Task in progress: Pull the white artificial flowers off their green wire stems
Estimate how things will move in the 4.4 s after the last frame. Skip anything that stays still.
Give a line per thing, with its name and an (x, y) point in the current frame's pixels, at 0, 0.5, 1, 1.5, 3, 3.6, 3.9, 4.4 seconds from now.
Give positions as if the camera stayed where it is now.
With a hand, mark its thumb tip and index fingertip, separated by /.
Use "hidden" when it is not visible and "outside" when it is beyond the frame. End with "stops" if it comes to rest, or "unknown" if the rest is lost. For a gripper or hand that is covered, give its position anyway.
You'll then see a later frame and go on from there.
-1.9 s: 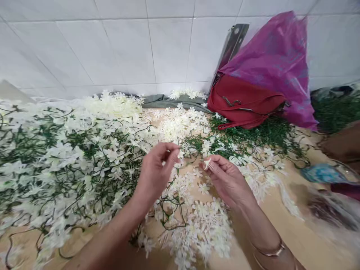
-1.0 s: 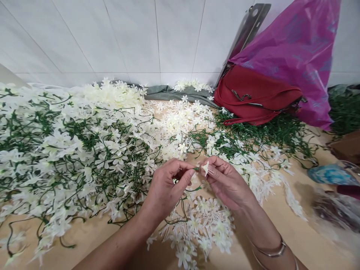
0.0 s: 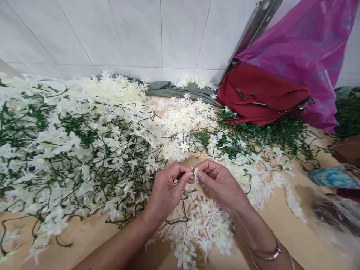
white artificial flower: (195, 174) (197, 170) (194, 172) (195, 166) (198, 176) hidden hidden hidden
white artificial flower: hidden hidden hidden hidden hidden (186, 163) (184, 161) (185, 153)
left hand: (191, 173)/(192, 179) (191, 172)/(192, 176) (190, 172)/(191, 179) (190, 171)/(191, 170) (200, 178)/(201, 171) (190, 166)/(184, 162) (185, 162)/(183, 163) (185, 154)/(183, 155)
right hand: (195, 173)/(197, 173) (201, 168)/(197, 164) (194, 170)/(197, 173) (200, 167)/(199, 166) (200, 176)/(202, 176) (201, 144)/(198, 148) (209, 151)/(208, 156) (221, 158)/(220, 165)

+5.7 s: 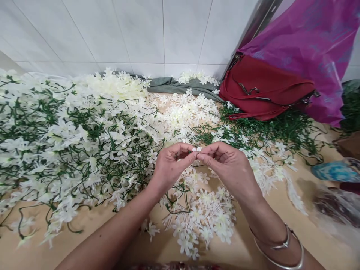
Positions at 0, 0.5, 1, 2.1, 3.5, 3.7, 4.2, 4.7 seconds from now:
white artificial flower: (197, 150) (198, 154) (201, 154) (208, 156) (206, 160) (202, 162) (198, 162) (199, 159)
green wire stem: hidden hidden hidden hidden (200, 160) (198, 162) (196, 165) (194, 163)
left hand: (199, 154)/(198, 155) (198, 155)/(196, 157) (198, 160)/(202, 157) (191, 151)/(196, 139) (199, 161)/(204, 161) (196, 163)/(200, 163) (195, 164)/(197, 166) (193, 161)/(196, 163)
right hand: (197, 155)/(201, 156) (204, 159)/(205, 159) (202, 155)/(204, 158) (208, 155)/(210, 155) (205, 159)/(207, 160) (202, 162)/(205, 163) (198, 163)/(201, 165) (204, 160)/(202, 156)

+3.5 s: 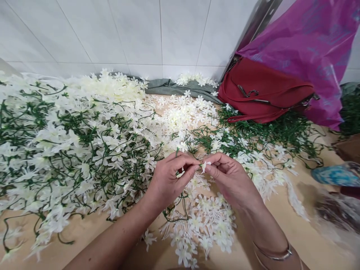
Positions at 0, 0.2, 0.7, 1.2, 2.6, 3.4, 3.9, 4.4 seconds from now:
white artificial flower: (205, 166) (201, 168) (197, 167) (198, 164) hidden hidden hidden hidden
green wire stem: (199, 166) (197, 167) (194, 170) (192, 167) hidden hidden hidden hidden
left hand: (197, 166)/(203, 166) (194, 168)/(198, 168) (193, 169)/(196, 171) (192, 165)/(195, 168) unknown
right hand: (204, 165)/(206, 165) (201, 167)/(204, 168) (197, 168)/(200, 170) (203, 165)/(201, 160) (215, 155)/(216, 160) (204, 167)/(203, 173) (207, 157)/(198, 157) (213, 151)/(212, 155)

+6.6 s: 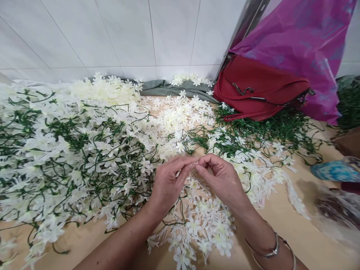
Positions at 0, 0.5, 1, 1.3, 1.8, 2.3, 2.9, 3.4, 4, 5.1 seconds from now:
white artificial flower: (195, 164) (197, 162) (198, 162) (200, 166) (200, 167) (198, 168) (197, 168) (198, 167) (200, 168) (204, 167)
green wire stem: (179, 210) (180, 212) (183, 213) (182, 213) (183, 214) stops
left hand: (192, 166)/(201, 162) (194, 166)/(196, 164) (198, 167)/(194, 165) (195, 172)/(198, 170) (198, 173)/(200, 167) (195, 170)/(199, 171) (191, 171)/(196, 169) (197, 173)/(197, 164) (195, 171)/(201, 169) (197, 172)/(200, 167)
right hand: (196, 166)/(199, 168) (197, 164)/(199, 167) (201, 165)/(202, 173) (202, 166)/(204, 163) (204, 166)/(204, 170) (196, 169)/(202, 171) (202, 169)/(199, 171) (205, 168)/(201, 169) stops

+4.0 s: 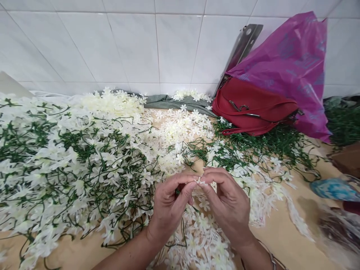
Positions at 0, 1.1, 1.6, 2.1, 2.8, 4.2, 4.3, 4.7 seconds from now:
white artificial flower: (199, 181) (203, 181) (209, 177) (206, 179) (206, 180) (198, 178) (197, 179) (196, 183)
green wire stem: (183, 229) (183, 231) (181, 228) (178, 222) (178, 218) (177, 227) stops
left hand: (194, 184)/(200, 182) (196, 185)/(199, 180) (184, 179)/(192, 171) (185, 173)/(196, 167) (198, 186)/(199, 184) (192, 182)/(194, 184) (192, 182)/(194, 185) (194, 183)/(194, 190)
right hand: (203, 180)/(202, 183) (204, 179)/(204, 182) (207, 175)/(209, 177) (205, 178)/(207, 180) (206, 180)/(207, 181) (204, 174)/(197, 170) (201, 178)/(197, 175) (195, 182)/(201, 185)

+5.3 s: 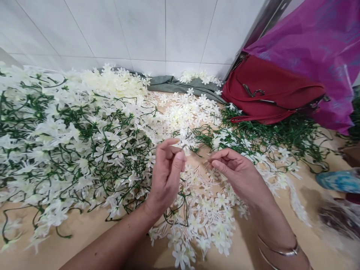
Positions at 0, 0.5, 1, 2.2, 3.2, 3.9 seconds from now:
white artificial flower: hidden hidden hidden (194, 158) (212, 156) (202, 166)
left hand: (183, 155)/(182, 147) (180, 156)/(189, 149) (185, 159)/(192, 152) (190, 158)/(191, 159) (190, 157)/(193, 144) (187, 155)/(190, 139)
right hand: (211, 162)/(211, 160) (205, 163)/(202, 167) (192, 167)/(186, 169) (203, 161)/(206, 161) (213, 155)/(214, 156) (202, 164)/(204, 166)

